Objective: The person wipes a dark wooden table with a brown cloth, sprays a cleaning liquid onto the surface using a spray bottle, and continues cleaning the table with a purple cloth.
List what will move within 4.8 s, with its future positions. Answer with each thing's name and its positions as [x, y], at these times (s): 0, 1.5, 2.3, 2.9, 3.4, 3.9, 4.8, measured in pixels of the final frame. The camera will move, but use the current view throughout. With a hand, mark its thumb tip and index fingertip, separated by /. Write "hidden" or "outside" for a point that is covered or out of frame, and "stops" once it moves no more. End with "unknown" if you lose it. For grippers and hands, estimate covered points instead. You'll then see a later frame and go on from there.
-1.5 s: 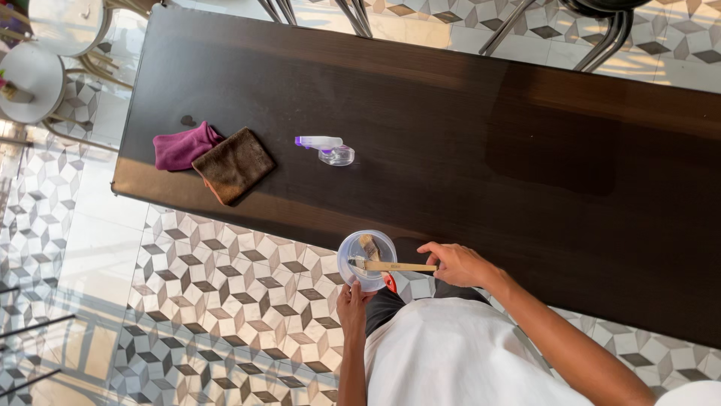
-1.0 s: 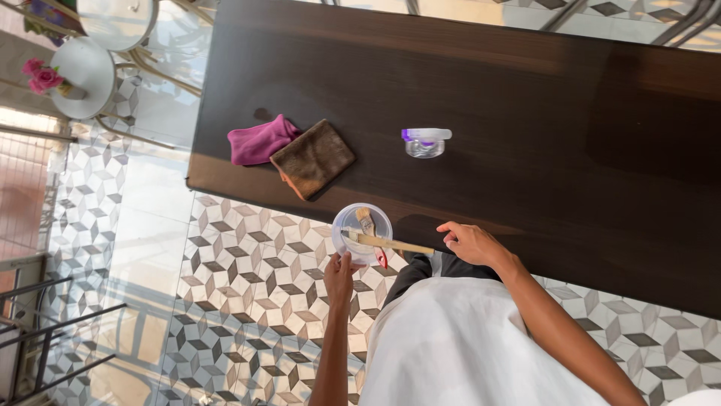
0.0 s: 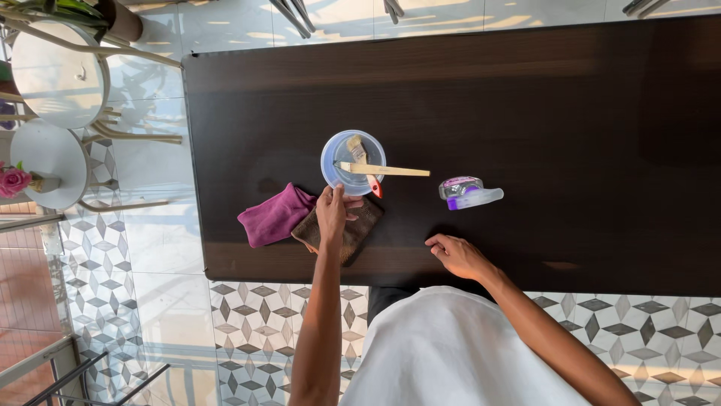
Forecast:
clear plastic container: [353, 162] [364, 138] stops
brown cloth: [347, 229] [513, 331] outside [702, 135] [643, 97] [690, 68] [691, 109]
wooden-handled brush: [382, 170] [393, 143] stops
left hand: [339, 184]/[346, 183] [460, 299]/[460, 300] [700, 197]/[684, 182] [661, 154]/[675, 118] [612, 120]/[600, 89] [658, 92]/[644, 58] [641, 127]/[644, 90]
right hand: [434, 250]/[431, 243] [579, 338]/[565, 336] outside [679, 162]/[694, 130] [613, 130]/[616, 96] [662, 102]/[656, 71] [642, 137]/[656, 104]

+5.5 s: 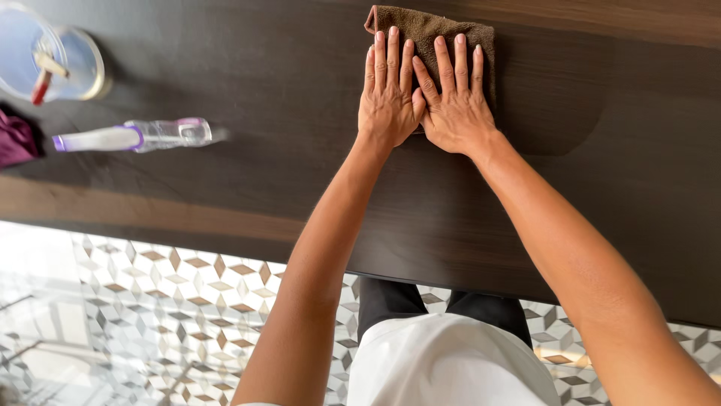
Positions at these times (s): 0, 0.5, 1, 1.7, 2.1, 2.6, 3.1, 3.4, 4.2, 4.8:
brown cloth: [431, 56] [421, 84] [498, 110] [538, 34] [528, 50] [506, 27] [456, 21] [418, 52] outside [478, 89]
left hand: [418, 89]/[405, 40] [422, 114]/[390, 77] [485, 141]/[473, 92] [515, 65]/[516, 9] [502, 84]/[506, 31] [484, 63]/[484, 9] [440, 53]/[432, 1] [407, 82]/[394, 35] [455, 34]/outside [459, 121]/[457, 72]
right hand: [417, 99]/[414, 56] [423, 128]/[401, 93] [483, 151]/[486, 111] [503, 79]/[526, 25] [490, 99]/[513, 48] [473, 81]/[494, 25] [434, 70]/[444, 13] [402, 100]/[405, 44] [449, 48]/outside [452, 132]/[465, 91]

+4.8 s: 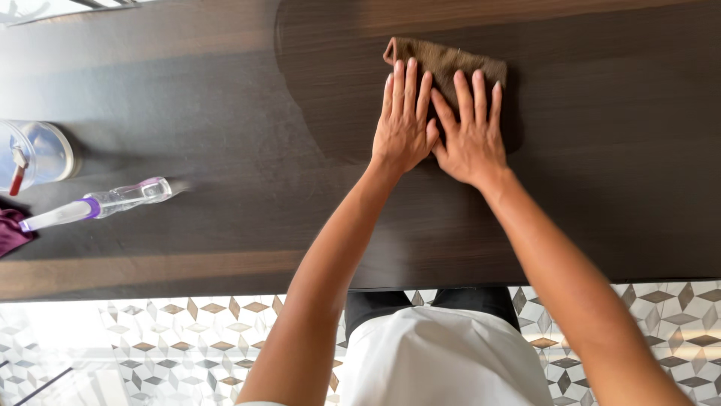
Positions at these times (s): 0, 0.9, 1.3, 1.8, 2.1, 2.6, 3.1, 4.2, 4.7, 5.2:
brown cloth: [446, 85] [380, 64] [365, 37] [413, 12] [433, 20] [467, 53] [443, 121] [491, 13] [400, 123] [453, 138]
left hand: [434, 118]/[424, 72] [378, 94]/[357, 49] [381, 68]/[343, 34] [431, 45]/[389, 11] [446, 52]/[407, 14] [461, 87]/[441, 36] [433, 158]/[423, 110] [471, 50]/outside [396, 150]/[383, 109] [460, 168]/[432, 133]
right hand: [429, 130]/[434, 89] [378, 111]/[371, 64] [384, 88]/[358, 49] [435, 67]/[410, 26] [446, 71]/[428, 28] [452, 103]/[453, 58] [427, 170]/[431, 131] [464, 74]/[478, 15] [391, 166]/[393, 123] [460, 181]/[447, 144]

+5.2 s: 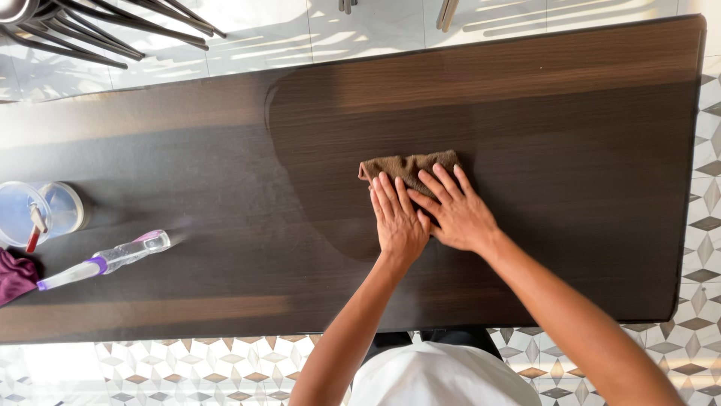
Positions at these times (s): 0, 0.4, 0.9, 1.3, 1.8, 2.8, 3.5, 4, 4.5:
brown cloth: [412, 184] [405, 85] [423, 152] [350, 136] [410, 89] [325, 112] [355, 168] [421, 140] [416, 93]
left hand: [420, 209]/[394, 179] [410, 115]/[386, 78] [415, 182]/[403, 144] [347, 166]/[328, 129] [404, 121]/[389, 75] [324, 147]/[302, 105] [362, 195]/[341, 161] [426, 172]/[407, 134] [420, 127]/[398, 88]
right hand: [420, 221]/[407, 189] [411, 132]/[400, 93] [412, 192]/[412, 158] [345, 183]/[339, 144] [404, 134]/[402, 95] [324, 159]/[316, 119] [361, 207]/[351, 174] [430, 189]/[422, 149] [417, 142]/[411, 104]

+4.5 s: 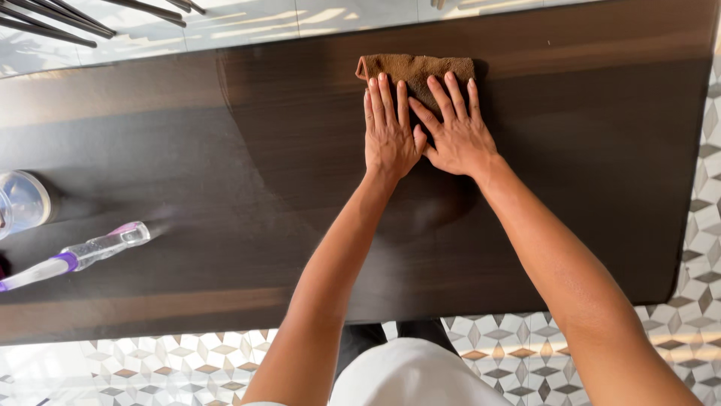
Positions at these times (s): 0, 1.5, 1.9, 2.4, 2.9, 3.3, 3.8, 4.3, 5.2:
brown cloth: [417, 88] [320, 85] [385, 178] [425, 120] [429, 99] [400, 199] [339, 130] [388, 71] [380, 179]
left hand: [421, 126]/[398, 83] [316, 116]/[300, 73] [387, 210]/[371, 171] [431, 156]/[411, 116] [428, 135]/[411, 90] [397, 231]/[382, 194] [352, 161]/[323, 127] [391, 108]/[371, 60] [374, 209]/[363, 170]
right hand: [418, 140]/[411, 100] [311, 134]/[307, 94] [386, 222]/[379, 184] [426, 171]/[420, 130] [420, 148]/[420, 109] [394, 238]/[392, 205] [346, 171]/[333, 137] [385, 125]/[382, 79] [366, 220]/[369, 185]

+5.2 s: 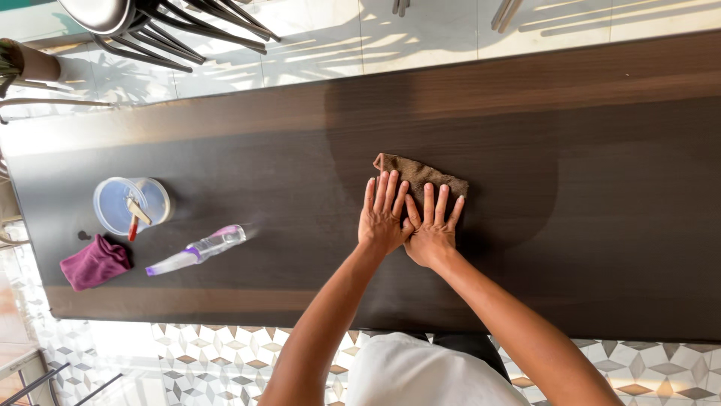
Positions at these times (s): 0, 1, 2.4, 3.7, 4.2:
brown cloth: [420, 189] [359, 91] [449, 84] [399, 129] [379, 74]
left hand: [412, 217]/[404, 180] [360, 123]/[339, 86] [447, 112]/[428, 72] [384, 162]/[378, 125] [379, 107]/[357, 69]
right hand: [404, 227]/[409, 195] [349, 133]/[346, 94] [444, 136]/[441, 91] [375, 179]/[386, 138] [377, 127]/[370, 83]

